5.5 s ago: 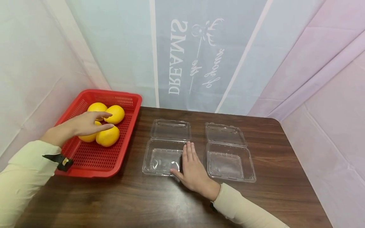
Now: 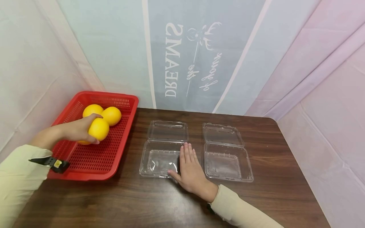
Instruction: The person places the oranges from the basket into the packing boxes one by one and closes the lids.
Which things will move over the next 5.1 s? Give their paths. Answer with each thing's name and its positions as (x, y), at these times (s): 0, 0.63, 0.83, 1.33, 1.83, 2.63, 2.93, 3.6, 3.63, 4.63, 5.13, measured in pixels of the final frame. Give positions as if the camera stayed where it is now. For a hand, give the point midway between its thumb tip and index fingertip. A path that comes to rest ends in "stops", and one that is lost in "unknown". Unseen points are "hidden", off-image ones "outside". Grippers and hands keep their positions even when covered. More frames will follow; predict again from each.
orange: (99, 129) (97, 136) (97, 137) (96, 131) (101, 127) (107, 131) (111, 135) (116, 133) (116, 133) (126, 134) (132, 133)
left hand: (102, 130) (101, 137) (101, 137) (100, 132) (105, 128) (111, 133) (115, 137) (119, 136) (119, 136) (130, 136) (135, 136)

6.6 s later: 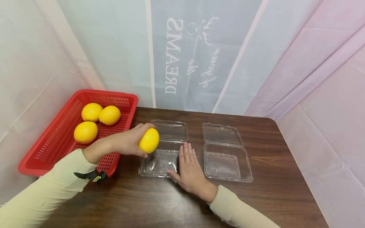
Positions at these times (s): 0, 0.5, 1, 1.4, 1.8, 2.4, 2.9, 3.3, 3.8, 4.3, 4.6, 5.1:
orange: (149, 141) (153, 145) (160, 147) (161, 150) (162, 153) (161, 156) (161, 157) (161, 159) (160, 160) (162, 158) (164, 159) (167, 159)
left hand: (153, 143) (157, 147) (164, 150) (165, 152) (166, 155) (166, 158) (167, 158) (167, 158) (163, 158) (166, 157) stops

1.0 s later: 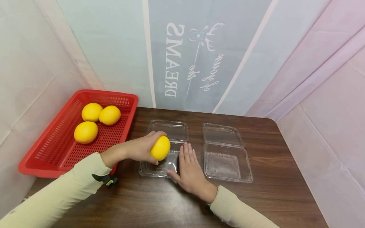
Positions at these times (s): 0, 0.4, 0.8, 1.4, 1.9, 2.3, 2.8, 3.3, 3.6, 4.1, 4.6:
orange: (160, 148) (161, 151) (162, 154) (161, 157) (161, 158) (161, 160) (160, 160) (162, 159) (164, 159) (167, 159) (171, 159)
left hand: (164, 151) (166, 153) (166, 155) (166, 158) (167, 159) (167, 159) (163, 159) (166, 158) (166, 158) (167, 158) (171, 158)

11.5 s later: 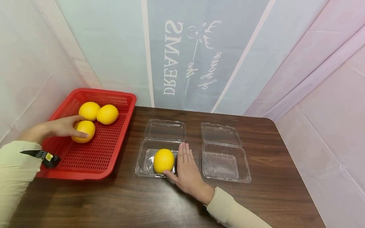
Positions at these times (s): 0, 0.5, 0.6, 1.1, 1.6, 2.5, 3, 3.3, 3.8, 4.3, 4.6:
orange: (83, 131) (84, 125) (83, 125) (85, 124) (85, 125) (85, 125) (86, 125) (86, 125) (85, 120) (83, 118) (83, 117)

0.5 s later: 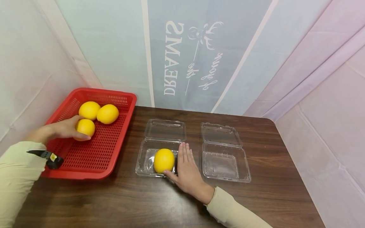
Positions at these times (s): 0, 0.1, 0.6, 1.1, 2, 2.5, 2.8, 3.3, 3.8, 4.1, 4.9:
orange: (84, 129) (84, 129) (85, 128) (86, 129) (86, 128) (87, 129) (86, 129) (86, 125) (84, 122) (84, 122) (90, 120)

